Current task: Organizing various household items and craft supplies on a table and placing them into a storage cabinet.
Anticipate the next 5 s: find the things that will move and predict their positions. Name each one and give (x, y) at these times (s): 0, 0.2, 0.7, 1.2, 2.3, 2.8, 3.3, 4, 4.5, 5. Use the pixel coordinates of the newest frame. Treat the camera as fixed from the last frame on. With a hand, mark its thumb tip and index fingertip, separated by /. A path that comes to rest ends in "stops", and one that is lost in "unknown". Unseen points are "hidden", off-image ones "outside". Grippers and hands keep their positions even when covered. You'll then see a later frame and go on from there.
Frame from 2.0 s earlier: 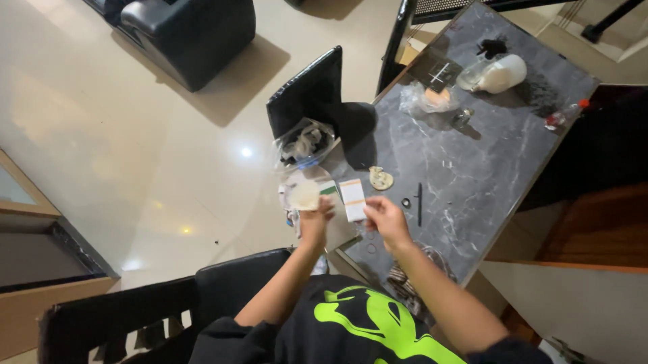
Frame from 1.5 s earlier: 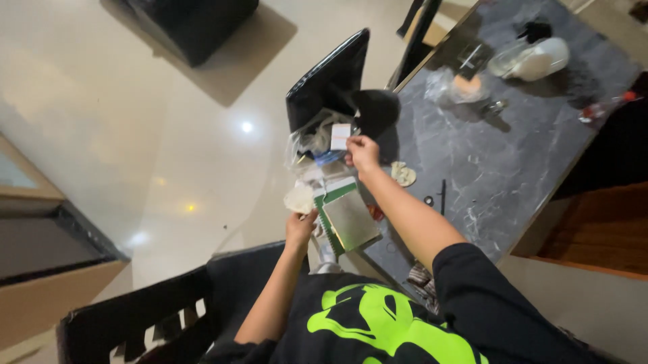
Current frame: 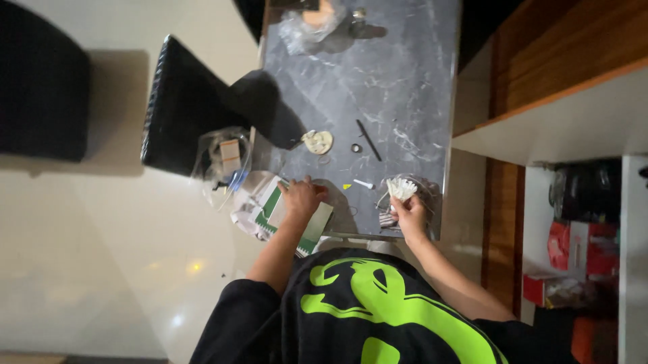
white feather shuttlecock: (401, 190) (407, 193) (387, 200) (415, 233) outside outside outside hidden hidden hidden
small bunch of red rubber bands: hidden hidden (310, 181) (355, 173) stops
larger bunch of red rubber bands: (321, 191) (323, 199) (330, 198) (337, 198) stops
left hand: (321, 194)/(307, 182) (315, 195)/(312, 188) (313, 198)/(308, 186) (322, 202)/(322, 194) outside outside outside unknown
right hand: (394, 197)/(396, 195) (397, 203)/(400, 199) (383, 214)/(393, 203) (405, 243)/(414, 230) outside outside outside unknown

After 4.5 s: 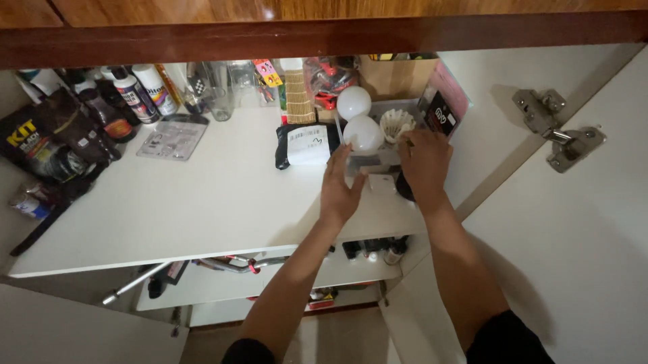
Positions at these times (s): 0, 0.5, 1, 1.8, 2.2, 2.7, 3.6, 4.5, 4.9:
white feather shuttlecock: (397, 125) (390, 154) (390, 154) hidden hidden hidden hidden hidden hidden
left hand: (364, 172)/(348, 144) (320, 208)/(296, 183) (234, 329)/(226, 316) outside outside outside outside unknown
right hand: (403, 142)/(407, 138) (404, 172)/(398, 156) (304, 300)/(300, 295) outside outside outside outside outside outside

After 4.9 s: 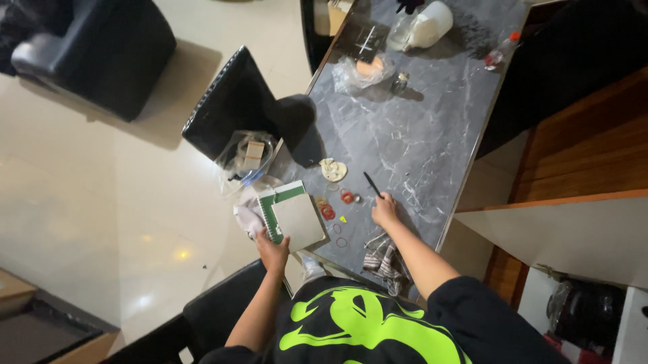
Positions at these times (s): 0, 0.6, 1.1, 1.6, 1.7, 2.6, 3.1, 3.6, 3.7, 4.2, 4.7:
black pen: (373, 185) (362, 198) (420, 257) outside outside outside outside hidden hidden hidden hidden
green spiral notebook with grey card: (291, 215) (361, 220) stops
left hand: (288, 237)/(264, 228) (338, 206)/(341, 198) (399, 231)/(405, 223) (582, 327)/(587, 327) (626, 355)/(632, 356) outside outside outside outside unknown
right hand: (372, 207)/(376, 196) (366, 228)/(364, 208) (406, 281)/(407, 258) outside outside outside outside outside outside unknown

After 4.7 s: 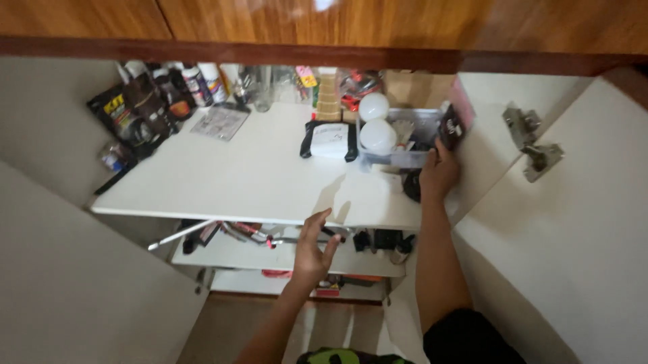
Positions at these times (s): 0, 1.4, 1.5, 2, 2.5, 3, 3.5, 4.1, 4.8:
left hand: (339, 235)/(329, 210) outside outside outside outside outside outside outside outside
right hand: (431, 151)/(437, 141) outside outside outside outside outside outside outside outside

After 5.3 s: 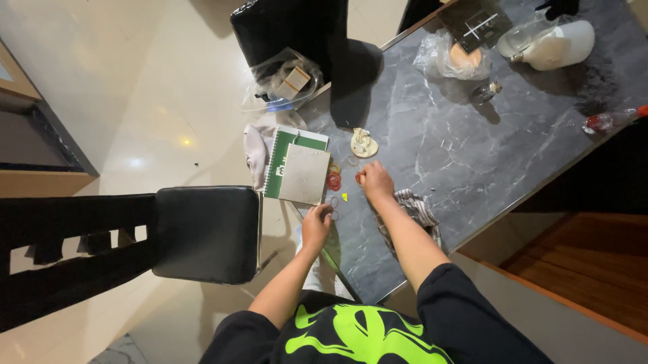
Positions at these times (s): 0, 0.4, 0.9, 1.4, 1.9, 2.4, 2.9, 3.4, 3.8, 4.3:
small bunch of red rubber bands: (359, 177) (360, 176) (362, 192) (362, 191) (352, 189) (351, 190) (334, 199) (326, 200) (333, 195) (349, 196)
yellow rubber bands: (335, 169) (335, 169) (335, 169) (335, 169) (335, 169) (335, 169) (335, 169) (368, 173) (359, 189) (360, 201)
left hand: (329, 214)/(329, 206) (336, 203)/(337, 196) (361, 195)/(359, 186) (355, 195)/(359, 195) (353, 192)/(357, 190) (351, 191)/(355, 191) (336, 200)/(338, 198) (332, 199)/(331, 198) (339, 195)/(340, 190) (355, 196)/(356, 195)
right hand: (360, 176)/(363, 173) (356, 177)/(361, 170) (360, 195)/(365, 180) (364, 194)/(364, 186) (375, 182)/(376, 181) (354, 189)/(355, 186) (357, 176)/(358, 170) (369, 173)/(370, 170) (360, 191)/(359, 192) (362, 197)/(359, 200)

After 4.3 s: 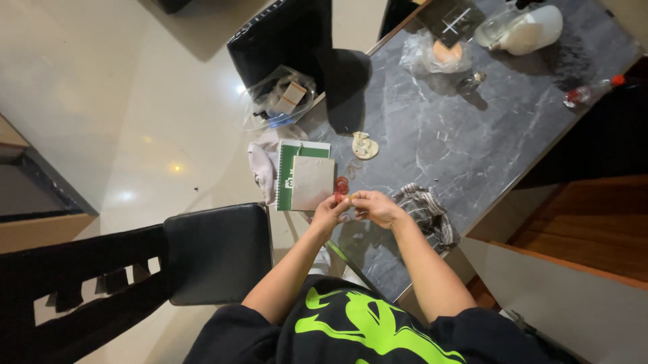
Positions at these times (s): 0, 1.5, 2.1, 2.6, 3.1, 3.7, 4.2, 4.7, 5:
small bunch of red rubber bands: (339, 198) (337, 190) (345, 208) (345, 228) (342, 234) (330, 219) (323, 207) (338, 208) (337, 210)
left hand: (347, 200)/(348, 200) (338, 193)/(339, 189) (352, 210)/(356, 211) (351, 234)/(352, 232) (342, 240)/(336, 236) (338, 224)/(338, 224) (331, 211)/(331, 212) (340, 212)/(344, 212) (341, 215)/(345, 215)
right hand: (353, 200)/(351, 202) (359, 196)/(362, 190) (360, 210)/(365, 201) (360, 244)/(348, 216) (346, 237)/(343, 233) (344, 213)/(343, 208) (351, 209)/(355, 207) (347, 217)/(347, 218) (348, 213)/(347, 213)

